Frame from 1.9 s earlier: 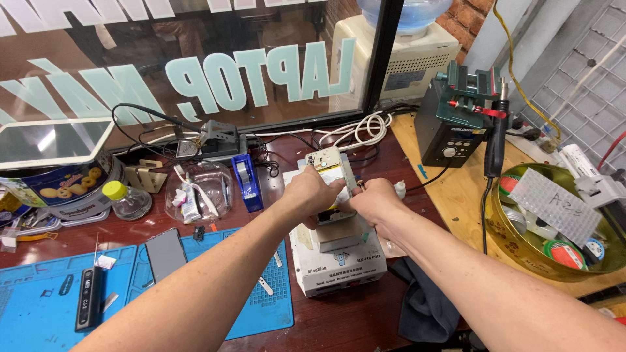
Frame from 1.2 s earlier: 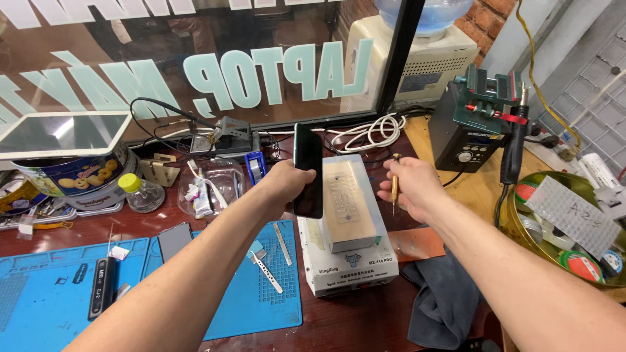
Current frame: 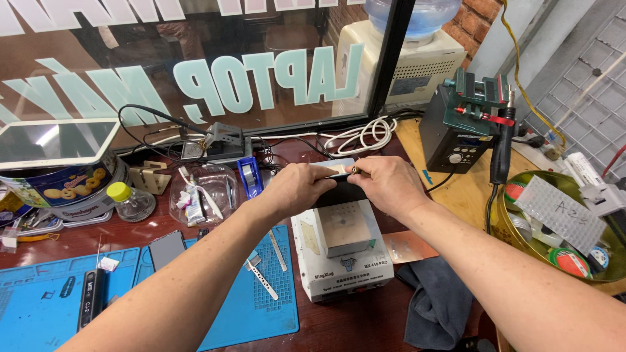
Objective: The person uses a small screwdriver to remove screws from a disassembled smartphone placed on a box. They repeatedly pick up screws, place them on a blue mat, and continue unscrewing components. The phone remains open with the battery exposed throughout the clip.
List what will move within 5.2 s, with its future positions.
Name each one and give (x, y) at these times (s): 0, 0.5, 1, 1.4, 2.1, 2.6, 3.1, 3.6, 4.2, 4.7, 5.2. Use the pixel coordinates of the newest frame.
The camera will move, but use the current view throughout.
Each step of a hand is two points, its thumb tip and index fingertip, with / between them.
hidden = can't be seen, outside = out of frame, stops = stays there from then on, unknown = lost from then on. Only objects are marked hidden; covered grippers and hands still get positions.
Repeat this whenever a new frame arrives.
opened smartphone with exposed battery: (339, 190) (330, 192) (320, 183) (334, 165) (340, 173) (349, 198) (333, 199) (322, 197) (320, 184) (340, 169) (356, 159)
small gold screwdriver: (356, 170) (341, 174) (336, 169) (366, 158) (368, 162) (386, 190) (366, 187) (353, 186) (349, 177) (377, 170) (367, 186)
left hand: (331, 185)/(334, 177) (319, 185)/(317, 177) (304, 179)/(301, 170) (307, 149)/(312, 143) (336, 168)/(340, 158) (341, 191)/(342, 186) (314, 194)/(309, 176) (300, 192)/(294, 177) (292, 189)/(296, 183) (317, 160)/(312, 143) (340, 170)/(344, 152)
right hand: (350, 179)/(350, 171) (336, 180)/(337, 176) (334, 179)/(331, 171) (345, 163)/(343, 152) (351, 169)/(350, 152) (372, 195)/(373, 184) (357, 192)/(356, 183) (345, 189)/(348, 186) (331, 182)/(333, 168) (355, 168)/(356, 164) (361, 170)/(357, 173)

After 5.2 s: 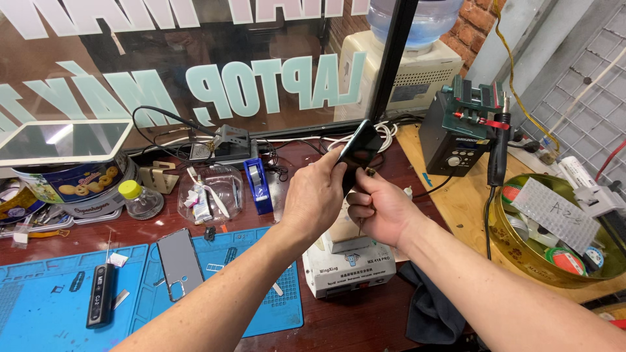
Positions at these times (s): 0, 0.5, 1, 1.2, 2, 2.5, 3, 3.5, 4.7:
opened smartphone with exposed battery: (356, 156) (354, 164) (366, 175) (357, 183) (341, 194) (341, 202) stops
small gold screwdriver: (367, 181) (367, 182) (375, 188) (379, 190) (390, 199) (355, 180) (357, 175) (364, 174) (354, 145)
left hand: (342, 164)/(345, 148) (358, 178)/(347, 159) (368, 192)/(371, 162) (366, 204)/(353, 173) (366, 201)/(339, 192) (246, 244)/(244, 245) (226, 247)/(230, 240) (228, 234)/(230, 229) (318, 166)/(321, 161)
right hand: (361, 166)/(357, 169) (361, 172)/(357, 183) (358, 183)/(354, 188) (363, 186)/(359, 189) (376, 200)/(378, 208) (370, 152)/(352, 171) (380, 153)/(357, 169) (392, 157)/(367, 170) (351, 142)/(376, 114)

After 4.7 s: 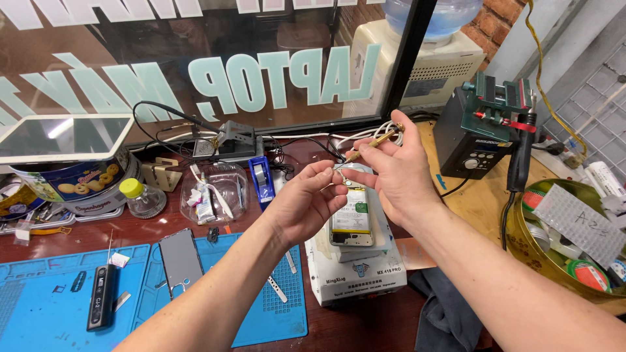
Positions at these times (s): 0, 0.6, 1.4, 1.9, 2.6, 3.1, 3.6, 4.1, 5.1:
small gold screwdriver: (368, 148) (369, 153) (373, 154) (355, 152) (353, 153) (343, 158) hidden hidden hidden
left hand: (328, 169)/(330, 163) (328, 173)/(330, 167) (340, 181)/(340, 178) (328, 192)/(350, 146) (327, 192)/(344, 151) (341, 201)/(340, 179) (342, 203)/(342, 182) (344, 203)/(343, 181) (340, 191)/(335, 175)
right hand: (365, 145)/(393, 114) (362, 150)/(387, 120) (366, 157)/(375, 127) (351, 156)/(353, 125) (346, 160)/(347, 133) (340, 163)/(340, 154) (347, 168)/(341, 163) (345, 166)/(332, 158) (327, 173)/(316, 157)

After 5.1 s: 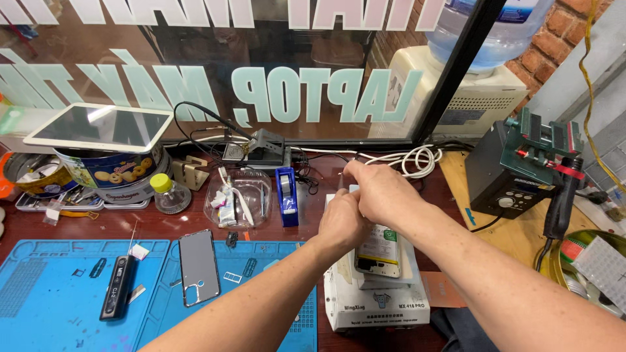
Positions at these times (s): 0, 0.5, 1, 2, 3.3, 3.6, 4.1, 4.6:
small gold screwdriver: hidden (382, 171) (403, 171) (396, 174) (402, 177) (406, 170) (417, 171) (419, 169)
left hand: (370, 214)/(365, 196) (248, 248)/(248, 244) (255, 243)/(252, 242) (256, 244)/(260, 241) (279, 215)/(276, 206) (348, 187)/(350, 187) (370, 188)/(371, 184) (369, 180)/(374, 184)
right hand: (359, 194)/(350, 177) (371, 178)/(374, 175) (390, 175)/(391, 172) (385, 177)/(388, 176) (406, 169)/(412, 158) (412, 165)/(429, 138) (424, 165)/(442, 140) (427, 163)/(445, 139)

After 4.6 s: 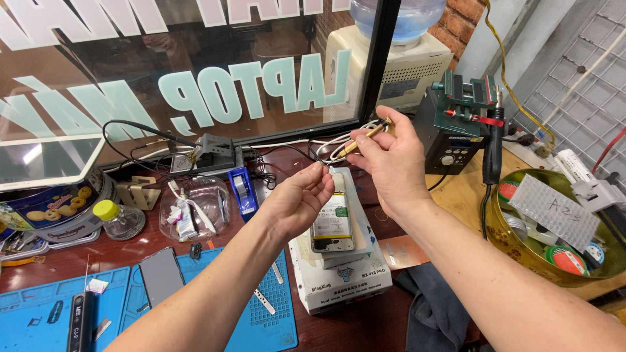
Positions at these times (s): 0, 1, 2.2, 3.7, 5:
small gold screwdriver: (357, 143) (346, 156) (339, 159) (336, 179) (338, 147)
left hand: (316, 164)/(322, 166) (318, 196)/(342, 154) (323, 210)/(305, 178) (228, 251)/(226, 249) (296, 168)/(302, 169)
right hand: (361, 136)/(375, 110) (344, 160)/(341, 141) (337, 166)/(339, 151) (332, 170)/(345, 141) (336, 139)/(346, 118)

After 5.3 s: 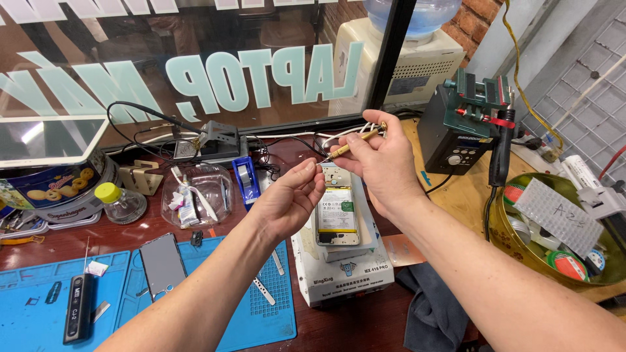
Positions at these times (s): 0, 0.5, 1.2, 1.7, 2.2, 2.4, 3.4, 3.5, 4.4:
left hand: (309, 162)/(314, 161) (318, 166)/(321, 162) (332, 180)/(358, 140) (334, 183)/(341, 143) (341, 181)/(344, 175) (339, 182)/(343, 174) (340, 184)/(343, 174) (340, 184)/(343, 175) (223, 223)/(223, 220)
right hand: (351, 135)/(362, 115) (356, 138)/(364, 116) (357, 143)/(358, 127) (352, 147)/(359, 129) (356, 144)/(358, 129) (351, 145)/(361, 134) (352, 147)/(359, 130) (351, 147)/(356, 129) (351, 141)/(361, 112)

